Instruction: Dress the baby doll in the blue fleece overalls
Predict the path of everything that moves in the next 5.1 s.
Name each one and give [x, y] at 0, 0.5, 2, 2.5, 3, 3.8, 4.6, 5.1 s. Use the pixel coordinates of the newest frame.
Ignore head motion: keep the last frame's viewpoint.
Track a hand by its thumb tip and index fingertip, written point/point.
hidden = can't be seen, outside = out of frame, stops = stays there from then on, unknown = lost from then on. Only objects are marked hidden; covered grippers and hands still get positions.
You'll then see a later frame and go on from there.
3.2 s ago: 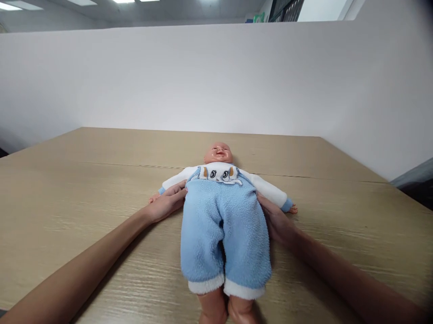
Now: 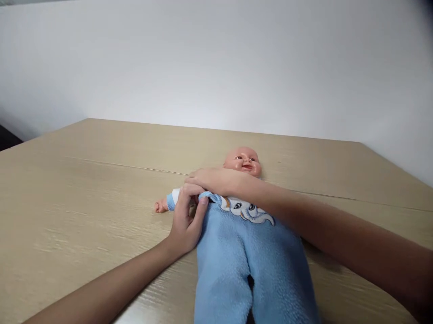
baby doll in white top: [244, 223] [249, 222] [242, 215] [242, 215] [242, 214] [242, 216] stops
blue fleece overalls: [249, 259] [251, 258] [245, 255] [245, 253] [245, 253] [245, 257] [242, 258] [250, 269]
left hand: [206, 196]/[207, 198] [205, 207]/[208, 203] [212, 176]/[208, 180] [223, 179]/[219, 178] unknown
right hand: [197, 191]/[193, 195] [217, 176]/[205, 167] [236, 183]/[238, 190] [240, 183]/[243, 189] [240, 182]/[241, 189] [240, 183]/[241, 189] [258, 186]/[265, 198] [316, 246]/[317, 223]

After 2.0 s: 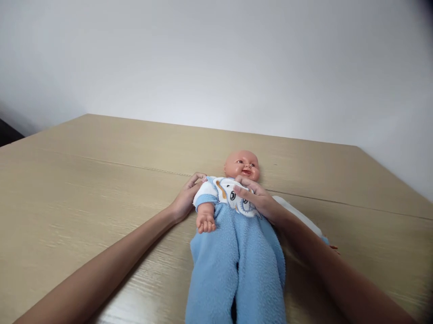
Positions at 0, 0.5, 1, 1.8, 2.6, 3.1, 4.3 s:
blue fleece overalls: [237, 254] [237, 252] [237, 252] [238, 255] [235, 256] [241, 266] [236, 268]
left hand: [209, 178]/[206, 182] [220, 182]/[216, 180] unknown
right hand: [232, 187]/[233, 193] [235, 186]/[238, 192] [235, 186]/[237, 192] [235, 187]/[236, 192] [253, 189]/[259, 200] [304, 245]/[307, 225] [285, 213]/[275, 202]

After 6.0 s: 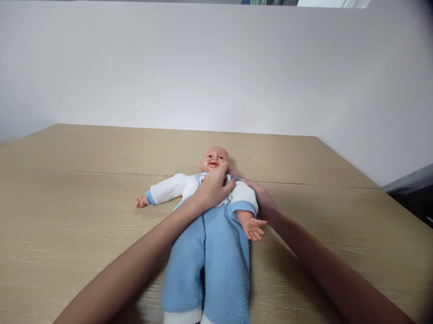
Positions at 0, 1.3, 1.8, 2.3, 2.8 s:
left hand: [235, 180]/[235, 177] [230, 181]/[232, 179] [243, 191]/[242, 188] [242, 198]/[242, 197] [253, 211]/[252, 188]
right hand: [240, 180]/[237, 184] [282, 210]/[280, 195] [247, 201]/[253, 213] [260, 207]/[264, 195] [266, 212]/[274, 196]

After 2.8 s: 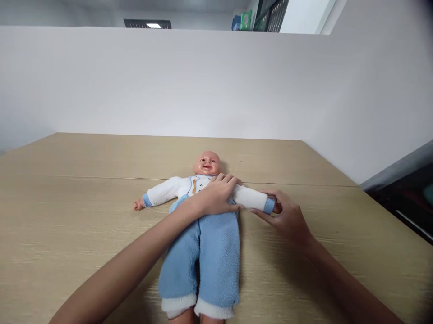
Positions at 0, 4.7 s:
baby doll in white top: [204, 210] [186, 194]
blue fleece overalls: [202, 241] [174, 222]
left hand: [241, 208]/[241, 187] [183, 153]/[191, 155]
right hand: [252, 209]/[260, 194] [238, 220]/[236, 222]

